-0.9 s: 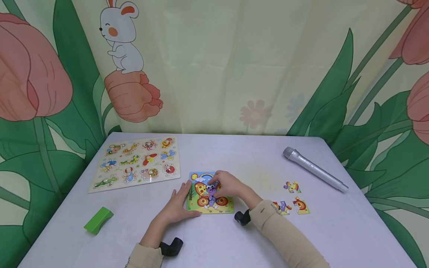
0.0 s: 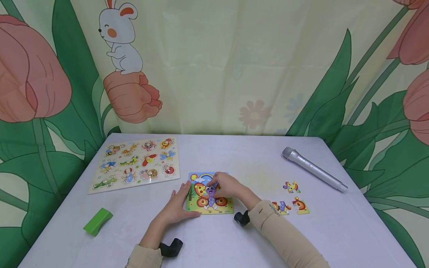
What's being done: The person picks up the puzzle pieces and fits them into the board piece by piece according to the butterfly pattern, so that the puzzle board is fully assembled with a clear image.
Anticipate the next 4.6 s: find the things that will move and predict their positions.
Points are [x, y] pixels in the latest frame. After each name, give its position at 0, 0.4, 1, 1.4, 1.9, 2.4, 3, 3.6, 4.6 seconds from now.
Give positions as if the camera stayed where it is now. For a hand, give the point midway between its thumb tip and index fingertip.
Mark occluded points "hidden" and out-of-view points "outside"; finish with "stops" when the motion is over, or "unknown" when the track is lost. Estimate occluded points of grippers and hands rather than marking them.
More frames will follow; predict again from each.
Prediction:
yellow spotted wing puzzle piece: [291, 187] [291, 187] [291, 187] [291, 187] [291, 186] [291, 186] [291, 187] [290, 187] [258, 181]
right hand: [211, 194] [211, 193] [219, 188] [240, 182] [274, 178] [294, 187] [298, 189] [297, 189] [265, 184]

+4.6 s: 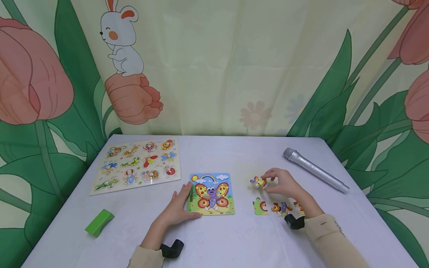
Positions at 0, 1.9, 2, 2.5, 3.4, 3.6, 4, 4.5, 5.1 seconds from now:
yellow spotted wing puzzle piece: [259, 182] [224, 190] stops
right hand: [266, 185] [227, 194] [227, 195] [227, 196] [226, 196] [225, 195] [220, 195] [220, 196] [227, 193]

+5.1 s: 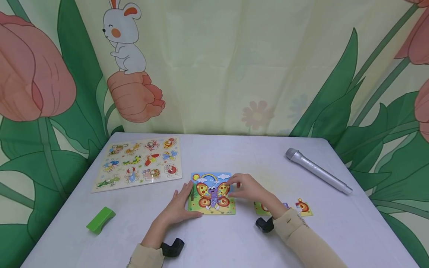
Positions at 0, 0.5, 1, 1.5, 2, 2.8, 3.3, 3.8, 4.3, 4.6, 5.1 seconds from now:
green corner puzzle piece: [261, 208] [261, 208] [262, 207] [262, 208] [255, 206] [212, 201] [200, 202] stops
right hand: [228, 192] [249, 197] [266, 209] [268, 210] [261, 208] [217, 204] [204, 206] stops

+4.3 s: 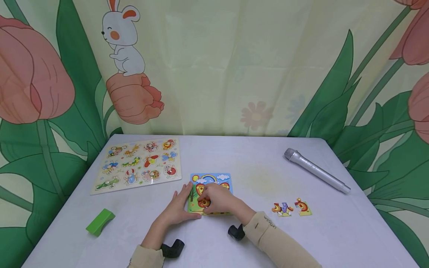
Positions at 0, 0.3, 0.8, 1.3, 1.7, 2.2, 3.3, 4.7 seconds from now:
butterfly lower body puzzle piece: [283, 209] [283, 209] [283, 209] [283, 209] [283, 209] [283, 209] [283, 209] [238, 198]
right hand: [203, 208] [203, 208] [203, 205] [216, 200] [238, 197] [271, 200] [287, 212] [242, 201]

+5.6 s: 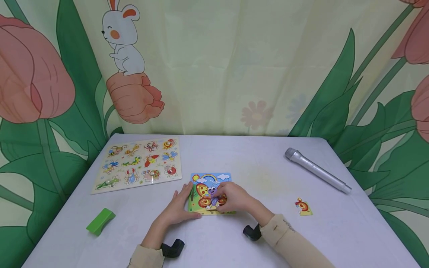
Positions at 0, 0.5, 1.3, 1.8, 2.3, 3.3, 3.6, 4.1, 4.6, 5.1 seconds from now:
orange wing corner puzzle piece: [304, 208] [304, 208] [304, 208] [304, 208] [304, 208] [304, 208] [303, 206] [304, 208] [301, 205] [286, 201]
right hand: [216, 205] [215, 206] [215, 207] [215, 203] [239, 195] [297, 202] [303, 207] [308, 210] [305, 208] [289, 203]

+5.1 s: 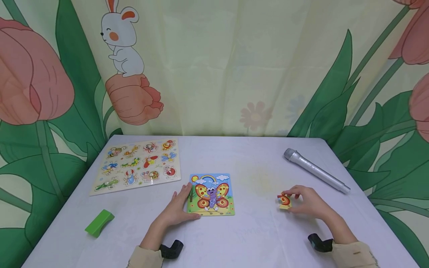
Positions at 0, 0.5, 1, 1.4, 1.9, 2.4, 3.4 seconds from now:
orange wing corner puzzle piece: [285, 201] [253, 200] [230, 202] [224, 202] stops
right hand: [288, 203] [256, 202] [233, 204] [227, 205] stops

